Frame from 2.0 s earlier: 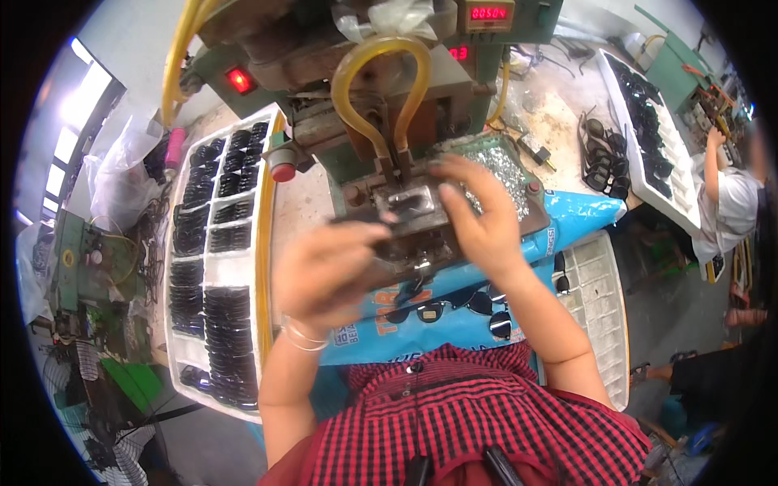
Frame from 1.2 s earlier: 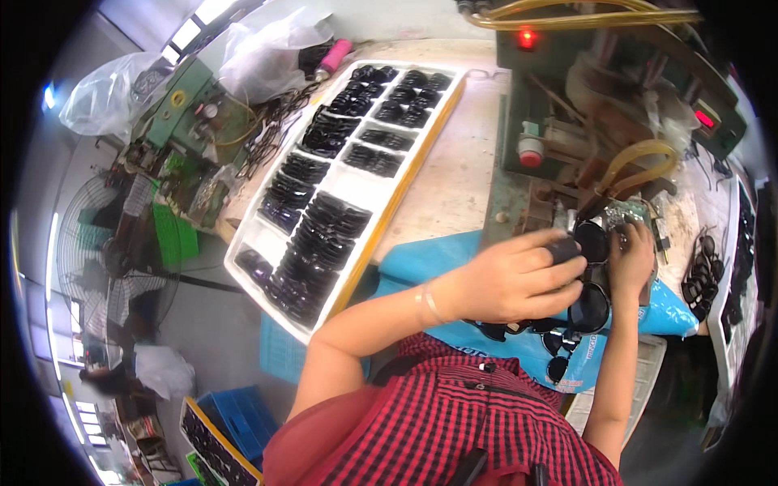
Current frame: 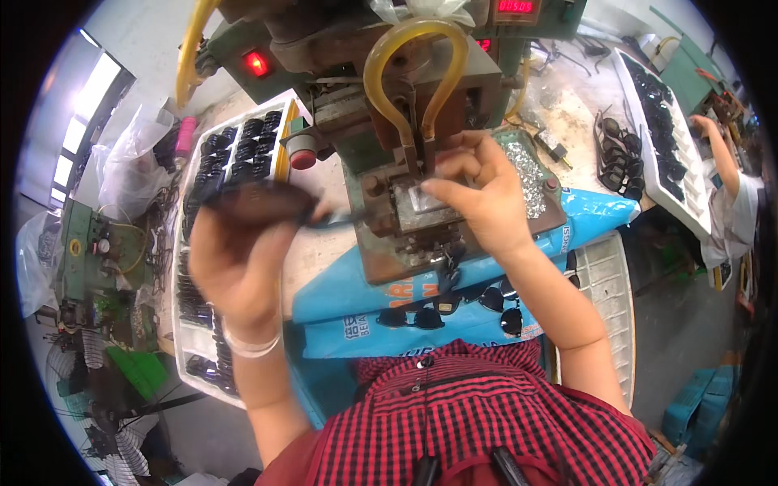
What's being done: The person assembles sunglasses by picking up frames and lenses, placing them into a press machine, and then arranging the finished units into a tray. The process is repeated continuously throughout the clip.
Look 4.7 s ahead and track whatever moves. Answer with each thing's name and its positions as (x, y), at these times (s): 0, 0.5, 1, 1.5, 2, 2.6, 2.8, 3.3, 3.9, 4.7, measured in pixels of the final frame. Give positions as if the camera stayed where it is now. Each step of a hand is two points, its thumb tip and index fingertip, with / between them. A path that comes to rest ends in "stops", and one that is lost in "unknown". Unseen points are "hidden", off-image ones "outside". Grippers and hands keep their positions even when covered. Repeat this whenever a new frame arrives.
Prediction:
black sunglasses front: (289, 209) (454, 244) (460, 241) (456, 245) (456, 245) hidden hidden hidden hidden hidden
black sunglasses front: hidden hidden hidden hidden hidden (316, 189) (313, 152) (335, 191) (449, 243) (451, 249)
left hand: (292, 221)/(264, 187) (434, 266)/(444, 264) (450, 262)/(453, 262) (236, 297)/(238, 293) (243, 292)/(250, 284) (249, 205)/(243, 150) (261, 159)/(259, 118) (310, 198)/(303, 171) (433, 261)/(436, 267) (238, 298)/(239, 294)
right hand: (430, 185)/(444, 146) (499, 185)/(502, 171) (517, 178)/(518, 169) (500, 169)/(500, 160) (490, 189)/(490, 172) (446, 183)/(463, 141) (421, 192)/(433, 150) (442, 210)/(437, 158) (489, 189)/(490, 180) (500, 166)/(497, 155)

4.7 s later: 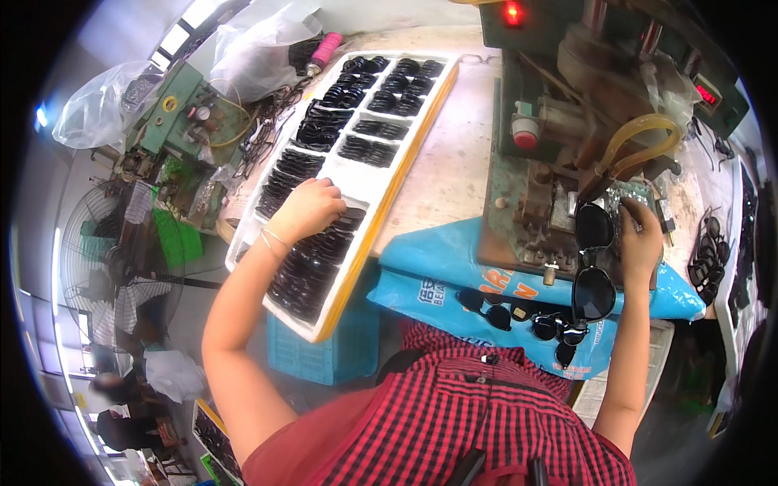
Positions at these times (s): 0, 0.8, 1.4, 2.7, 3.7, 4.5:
black sunglasses front: hidden (473, 136) (578, 260) (575, 268) hidden hidden
black sunglasses front: hidden hidden hidden (339, 150) (582, 252) (590, 263)
left hand: (334, 213)/(337, 210) (462, 141)/(453, 87) (571, 272)/(579, 276) (334, 164)/(335, 151) (549, 256)/(554, 257) (414, 210)/(415, 207)
right hand: (626, 213)/(627, 202) (586, 197)/(607, 168) (621, 234)/(629, 225) (629, 244)/(630, 229) (607, 215)/(612, 191) (638, 222)/(640, 212)

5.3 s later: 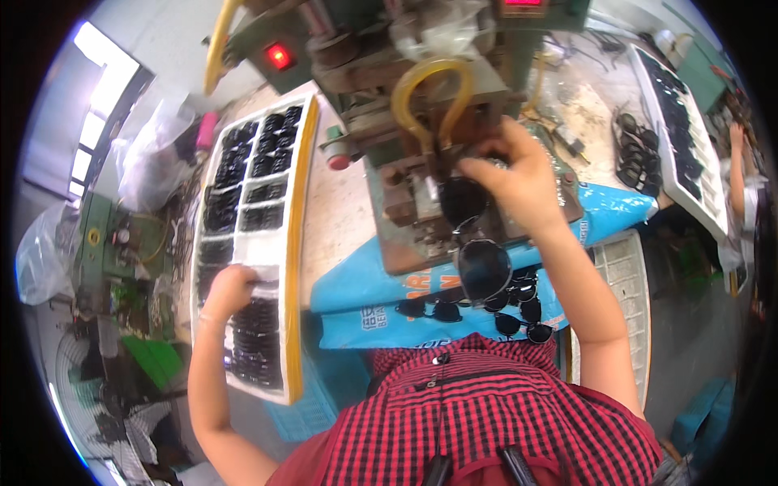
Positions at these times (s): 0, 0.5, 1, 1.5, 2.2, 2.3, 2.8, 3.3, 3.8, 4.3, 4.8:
black sunglasses front: (260, 289) (316, 122) (474, 233) (467, 242) (467, 242) (467, 242) (467, 242) hidden hidden hidden hidden
black sunglasses front: hidden hidden hidden hidden (259, 235) (291, 219) (318, 142) (475, 234) (477, 240) stops
left hand: (250, 285)/(255, 281) (312, 138)/(270, 113) (461, 252)/(465, 253) (351, 254)/(354, 245) (253, 240)/(250, 231) (283, 222)/(278, 213) (315, 162)/(272, 114) (460, 251)/(463, 249) (404, 255)/(392, 236) (394, 269)/(399, 268) (466, 212)/(497, 248)
right hand: (467, 165)/(475, 134) (447, 176)/(459, 136) (523, 182)/(528, 175) (546, 164)/(546, 156) (490, 166)/(492, 136) (465, 164)/(479, 130) (447, 183)/(461, 136) (528, 183)/(532, 174) (564, 171)/(563, 163) (518, 193)/(515, 178) (462, 171)/(473, 130)

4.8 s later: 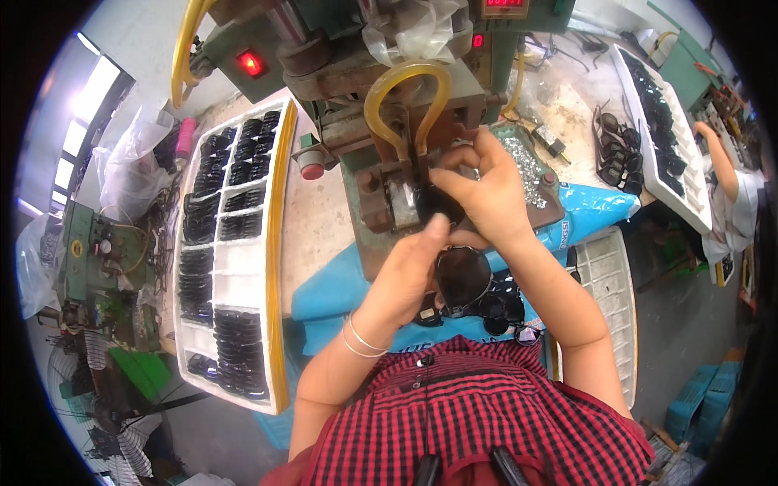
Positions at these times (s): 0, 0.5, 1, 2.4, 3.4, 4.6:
black sunglasses front: (452, 247) (274, 155) (346, 282) hidden hidden hidden
stack of black sunglasses fronts: hidden hidden hidden (492, 358) (483, 370) (399, 344)
left hand: (440, 219)/(473, 252) (275, 134)/(322, 123) (340, 278)/(372, 256) (481, 384)/(499, 366) (479, 391)/(491, 362) (404, 347)/(406, 337)
right hand: (435, 177)/(446, 135) (420, 181)/(434, 143) (542, 262)/(535, 235) (514, 359)/(511, 345) (541, 313)/(535, 313) (416, 366)/(427, 356)

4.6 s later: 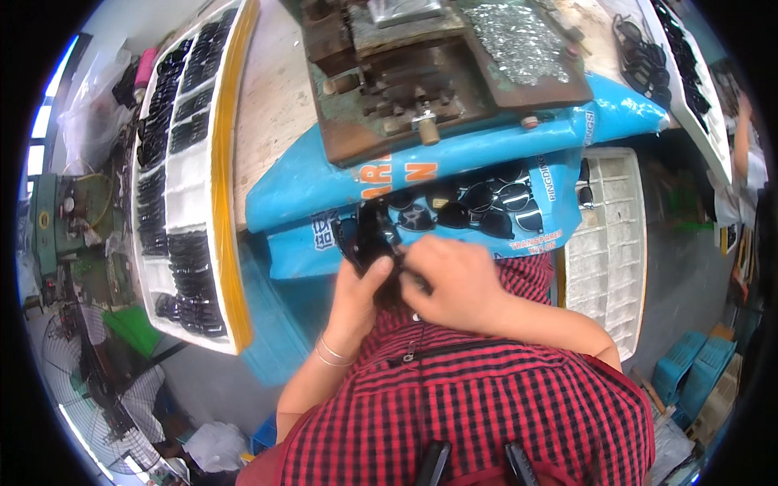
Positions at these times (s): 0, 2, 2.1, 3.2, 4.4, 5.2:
stack of black sunglasses fronts: (379, 252) (624, 197) (622, 194) (617, 176) stops
stack of black sunglasses fronts: hidden hidden hidden hidden (492, 192) (477, 199)
left hand: (386, 255)/(389, 243) (627, 212)/(624, 203) (626, 209)/(623, 199) (615, 168)/(603, 157) (489, 223)/(473, 178) (462, 209)/(453, 192)
right hand: (402, 281)/(417, 268) (634, 208)/(637, 204) (633, 203)/(639, 201) (605, 179)/(613, 184) (495, 216)/(519, 198) (513, 225)/(529, 212)

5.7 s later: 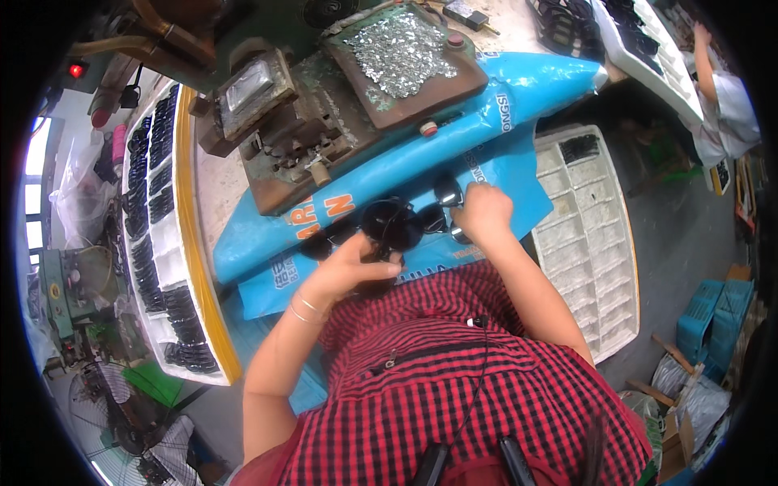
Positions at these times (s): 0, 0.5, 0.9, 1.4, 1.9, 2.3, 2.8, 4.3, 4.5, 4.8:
stack of black sunglasses fronts: (387, 241) (382, 262) (385, 317) (342, 282) (341, 262) (303, 303) (288, 313) (582, 181) (587, 177) (590, 173)
left hand: (395, 268)/(400, 237) (353, 237)/(402, 239) (387, 324)/(422, 293) (365, 297)/(372, 263) (352, 284)/(358, 246) (290, 305)/(304, 268) (277, 309)/(289, 280) (589, 177)/(579, 162) (589, 181)/(579, 166) (585, 176)/(583, 162)
right hand: (456, 212)/(475, 200) (416, 266)/(412, 254) (397, 288)/(394, 271) (430, 232)/(432, 209) (361, 283)/(370, 261) (363, 269)/(366, 244) (363, 241)/(364, 228) (577, 183)/(578, 181) (580, 180)/(582, 182) (583, 178)/(587, 182)

